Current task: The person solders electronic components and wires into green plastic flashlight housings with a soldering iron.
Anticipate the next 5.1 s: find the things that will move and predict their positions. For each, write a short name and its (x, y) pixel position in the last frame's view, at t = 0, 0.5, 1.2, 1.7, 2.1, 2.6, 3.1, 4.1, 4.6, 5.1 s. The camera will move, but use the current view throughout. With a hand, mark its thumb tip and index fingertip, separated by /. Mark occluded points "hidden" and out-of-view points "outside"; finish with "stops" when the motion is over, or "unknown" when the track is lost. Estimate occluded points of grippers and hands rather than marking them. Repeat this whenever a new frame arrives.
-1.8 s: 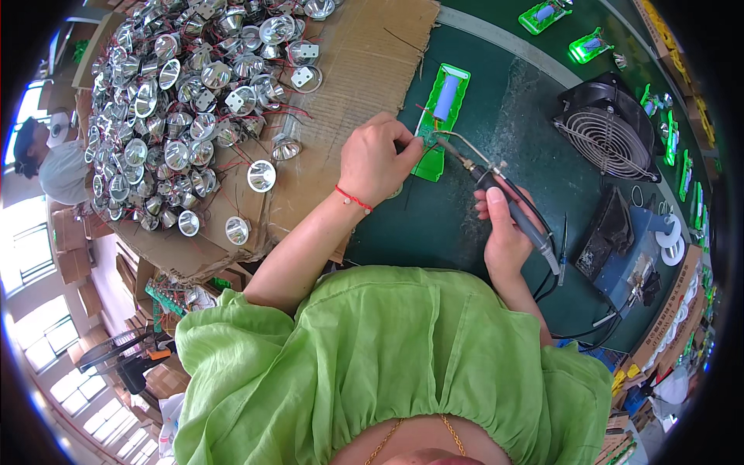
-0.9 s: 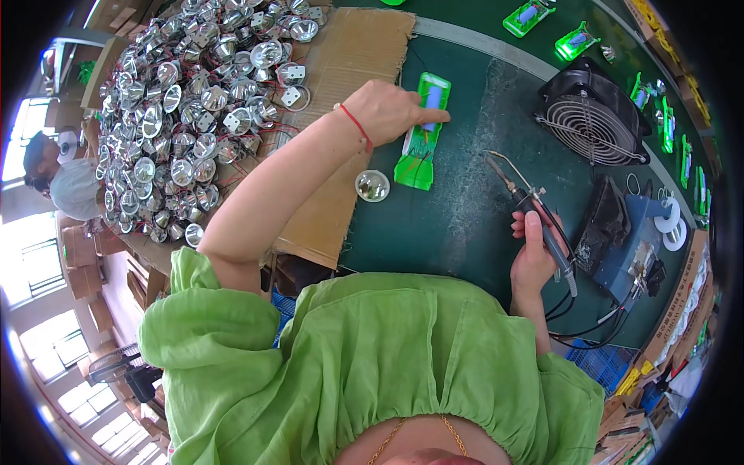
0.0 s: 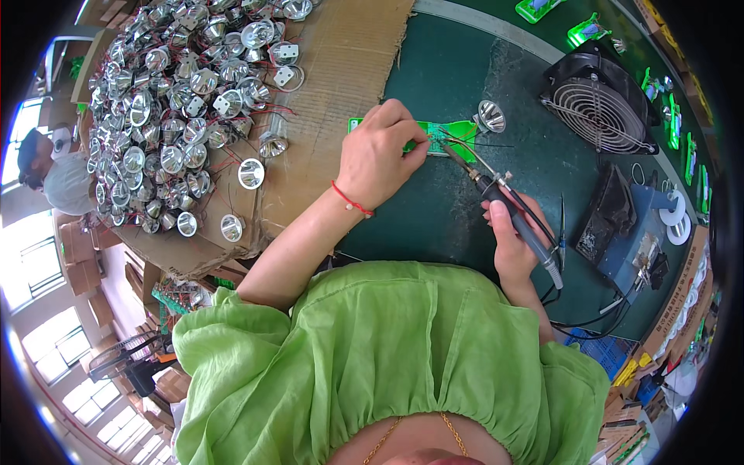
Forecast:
soldering iron: (508, 212) (508, 207) (533, 211) (548, 202) (549, 197) (542, 197) (536, 199) (496, 206) (488, 203) (499, 201)
green flashlight housing: (415, 138) (412, 139) (415, 138) (431, 132) outside outside stops
green flashlight housing: hidden hidden hidden hidden outside outside (423, 114) stops
silver reflector with wires: (489, 116) (489, 116) (489, 116) (490, 115) outside outside outside hidden hidden hidden
left hand: (422, 146)/(421, 141) (422, 146)/(417, 145) (423, 144)/(416, 144) (400, 141)/(401, 110) (456, 34)/(429, 7) (429, 42)/(408, 24) (278, 117)/(275, 105) (382, 152)/(378, 150) (400, 144)/(389, 142) (404, 144)/(392, 146)
right hand: (493, 207)/(502, 192) (495, 199)/(501, 186) (526, 205)/(530, 190) (547, 200)/(547, 187) (545, 195)/(545, 183) (539, 192)/(537, 181) (533, 195)/(532, 183) (484, 202)/(494, 184) (472, 195)/(482, 184) (486, 193)/(494, 177)

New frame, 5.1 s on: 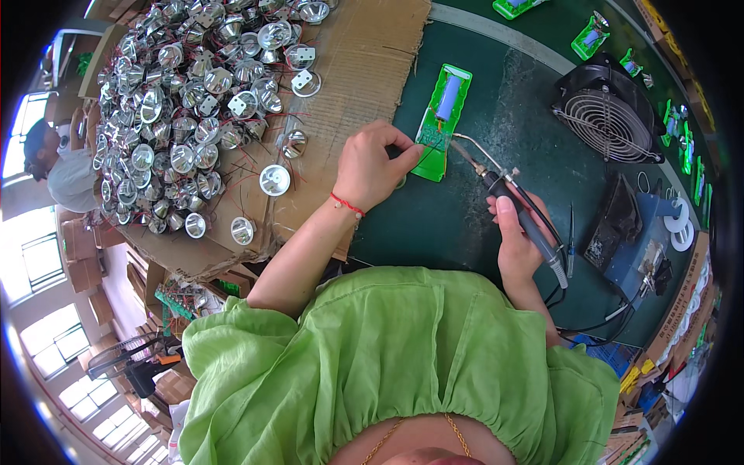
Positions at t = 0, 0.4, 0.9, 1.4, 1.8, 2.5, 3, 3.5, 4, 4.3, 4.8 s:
soldering iron: (514, 209) (506, 207) (510, 199) (536, 206) (565, 215) (523, 229) (518, 226) (536, 224) (547, 219) (556, 212) (551, 213)
green flashlight housing: (442, 122) (442, 122) (442, 122) (442, 122) (442, 142) (425, 158) (428, 158) (430, 159) (432, 158) (444, 152) outside
silver reflector with wires: (398, 180) (395, 181) (391, 180) (387, 175) (411, 187) (466, 207) (466, 207) (466, 207) (466, 207) (475, 203) outside
left hand: (421, 151)/(408, 152) (423, 147)/(406, 146) (423, 146)/(406, 149) (403, 107)/(398, 103) (418, 149)/(440, 123) (432, 172)/(432, 165) (425, 169)/(423, 162) (425, 168)/(423, 162) (424, 169)/(419, 162) (405, 179)/(413, 155) outside
right hand: (501, 201)/(509, 186) (491, 198)/(498, 185) (498, 188)/(499, 176) (532, 202)/(533, 187) (563, 213)/(566, 199) (513, 225)/(519, 209) (502, 219)/(507, 206) (528, 219)/(533, 202) (544, 214)/(546, 199) (554, 208)/(554, 196) (545, 207)/(547, 198)

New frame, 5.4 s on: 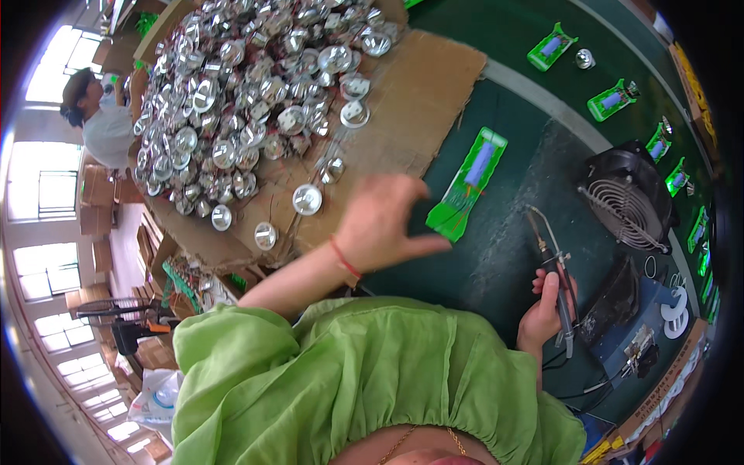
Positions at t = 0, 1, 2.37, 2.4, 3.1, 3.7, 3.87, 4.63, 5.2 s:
soldering iron: (556, 279) (513, 281) (516, 281) (516, 281) (513, 272) (551, 291) (557, 295) (530, 295) (512, 286)
green flashlight housing: (467, 184) (467, 184) (467, 184) (467, 184) (467, 184) (467, 184) (471, 187) (449, 208) (448, 207)
silver reflector with wires: hidden (410, 231) hidden hidden hidden (454, 257) stops
left hand: (431, 226)/(416, 188) (431, 208)/(431, 200) (447, 204)/(439, 198) (447, 203)/(439, 199) (448, 205)/(438, 204) (443, 154)/(453, 142) (465, 176)/(488, 175) (458, 202)/(465, 193) (450, 210)/(451, 206)
right hand: (554, 278)/(556, 266) (500, 275)/(512, 261) (506, 272)/(516, 260) (505, 272)/(515, 259) (501, 259)/(507, 247) (547, 285)/(553, 272) (556, 289)/(562, 275) (522, 293)/(535, 277) (500, 278)/(510, 266)

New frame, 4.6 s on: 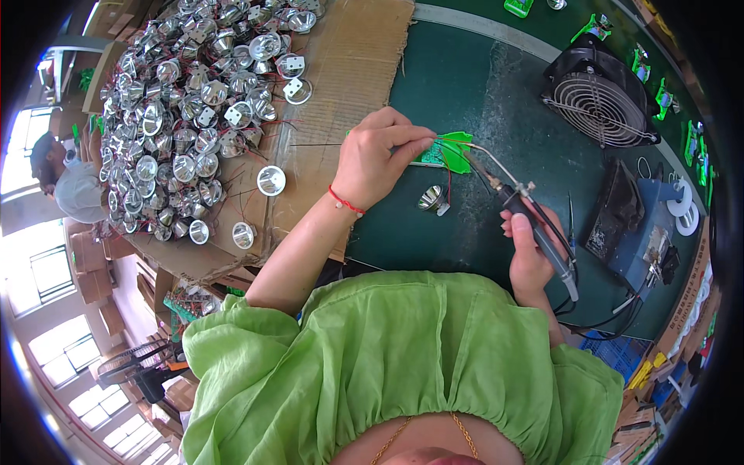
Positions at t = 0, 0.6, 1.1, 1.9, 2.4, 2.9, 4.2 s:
soldering iron: (525, 219) (504, 215) (531, 213) (542, 206) (537, 207) (540, 204) (517, 207)
green flashlight housing: (413, 151) (411, 150) (411, 150) (421, 111) outside stops
green flashlight housing: hidden hidden hidden outside outside (417, 98) (422, 117)
silver reflector with wires: (434, 200) (434, 200) (434, 200) (452, 166) outside stops
left hand: (421, 143)/(425, 133) (416, 155)/(415, 150) (418, 155)/(416, 150) (378, 142)/(386, 106) outside (413, 144)/(389, 115) (378, 143)/(369, 129)
right hand: (517, 218)/(525, 199) (489, 210)/(496, 195) (521, 210)/(528, 192) (539, 205)/(541, 191) (530, 204)/(529, 192) (534, 198)/(534, 185) (508, 203)/(513, 187)

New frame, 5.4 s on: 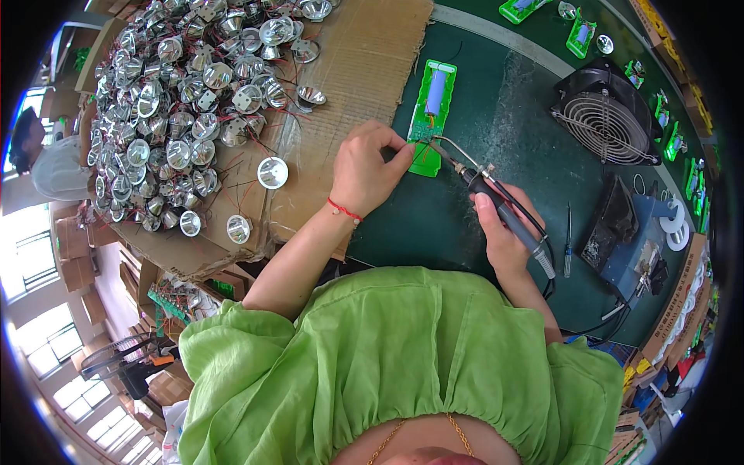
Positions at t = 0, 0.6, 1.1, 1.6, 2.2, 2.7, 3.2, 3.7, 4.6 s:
soldering iron: (495, 205) (506, 202) (498, 196) (529, 202) (565, 216) (516, 224) (512, 218) (515, 219) (561, 215)
green flashlight housing: (431, 117) (431, 117) (431, 117) (431, 117) (423, 146) (418, 148) (419, 148) (420, 150) (424, 143)
silver reflector with wires: hidden hidden hidden (392, 180) (506, 167) (498, 180) stops
left hand: (408, 149)/(399, 150) (409, 147)/(400, 150) (411, 142)/(401, 147) (406, 131)/(398, 132) (418, 161)/(425, 130) (426, 160)/(431, 152) (424, 156)/(422, 151) (425, 161)/(422, 156) (385, 154)/(391, 122)
right hand: (481, 198)/(489, 186) (491, 196)/(499, 180) (481, 185)/(484, 173) (523, 197)/(524, 183) (563, 215)/(567, 201) (505, 221)/(513, 203) (497, 213)/(504, 198) (500, 212)/(507, 197) (556, 208)/(558, 195)

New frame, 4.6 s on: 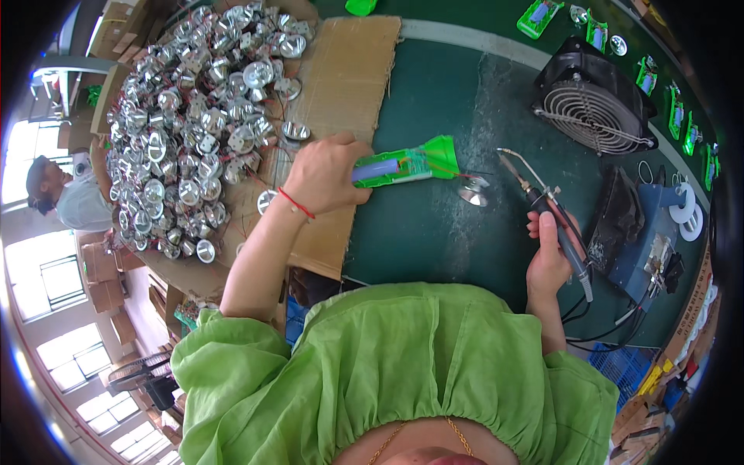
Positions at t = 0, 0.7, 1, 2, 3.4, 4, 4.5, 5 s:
soldering iron: (553, 221) (532, 216) (542, 214) (487, 225) (497, 233) (507, 228) (535, 233) (564, 236)
green flashlight housing: (402, 165) outside outside outside outside outside outside hidden
green flashlight housing: (362, 6) outside (423, 138) (424, 150) (424, 150) (424, 150) (424, 150) (429, 178)
silver reflector with wires: (473, 191) outside outside hidden hidden hidden hidden hidden
silver reflector with wires: hidden hidden hidden hidden hidden hidden (372, 205) (406, 210)
left hand: (369, 180)/(371, 148) (386, 27)/(362, 21) (423, 196)/(398, 152) (399, 178)/(393, 178) (406, 183)/(400, 178) (408, 182)/(403, 179) (389, 154)/(390, 137) (400, 183)/(417, 155)
right hand: (546, 214)/(549, 200) (524, 215)/(527, 204) (540, 212)/(540, 199) (469, 225)/(480, 208) (479, 229)/(489, 213) (491, 225)/(499, 208) (527, 229)/(532, 213) (560, 235)/(566, 218)

